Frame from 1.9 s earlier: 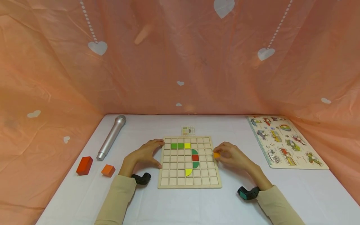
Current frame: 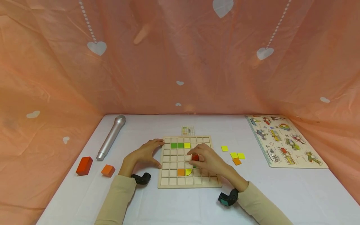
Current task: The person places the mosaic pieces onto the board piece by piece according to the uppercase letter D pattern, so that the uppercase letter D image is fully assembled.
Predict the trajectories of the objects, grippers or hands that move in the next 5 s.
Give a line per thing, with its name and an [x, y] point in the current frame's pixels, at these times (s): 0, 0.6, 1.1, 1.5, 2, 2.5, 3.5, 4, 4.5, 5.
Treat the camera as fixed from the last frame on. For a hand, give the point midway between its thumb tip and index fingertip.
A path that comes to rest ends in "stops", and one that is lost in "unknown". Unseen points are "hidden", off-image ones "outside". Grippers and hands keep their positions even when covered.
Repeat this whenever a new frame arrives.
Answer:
orange square tile: [237, 161] [237, 161] [237, 162] [235, 164] [231, 163] [211, 158] [172, 173] stops
right hand: [187, 160] [227, 157] [235, 164] [232, 165] [229, 165] [209, 159] [170, 176] [173, 169] [200, 147] [218, 145]

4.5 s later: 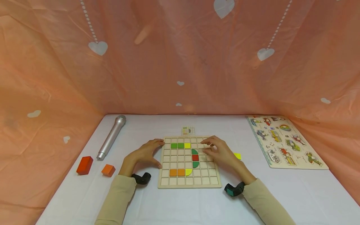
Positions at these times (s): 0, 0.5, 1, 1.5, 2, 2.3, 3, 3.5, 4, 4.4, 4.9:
yellow square tile: [225, 149] [225, 149] [225, 148] [217, 146] [190, 150] [177, 161] [173, 166] stops
right hand: [200, 147] [219, 145] [220, 149] [213, 147] [186, 151] [173, 162] [171, 167] [175, 161] [204, 147] [222, 145] [230, 151]

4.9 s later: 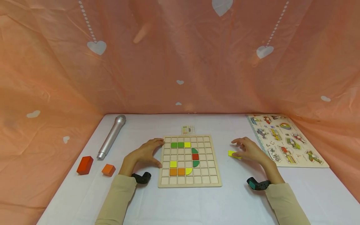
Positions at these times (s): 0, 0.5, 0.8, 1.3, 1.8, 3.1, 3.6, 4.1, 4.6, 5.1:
yellow square tile: [231, 153] [231, 152] [231, 151] [220, 147] [190, 147] [173, 158] stops
right hand: [230, 150] [230, 153] [229, 153] [218, 148] [189, 149] [172, 159] [172, 159] [175, 153] [205, 143] [228, 145]

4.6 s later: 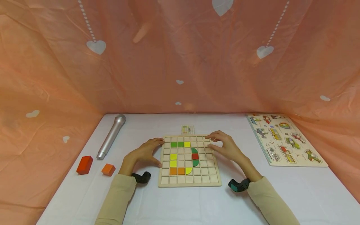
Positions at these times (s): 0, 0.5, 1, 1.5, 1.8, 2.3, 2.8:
yellow square tile: [236, 153] [236, 153] [236, 153] [233, 152] [221, 148] [191, 144] [175, 150]
right hand: [205, 143] [227, 145] [234, 152] [232, 152] [219, 149] [189, 146] [172, 151]

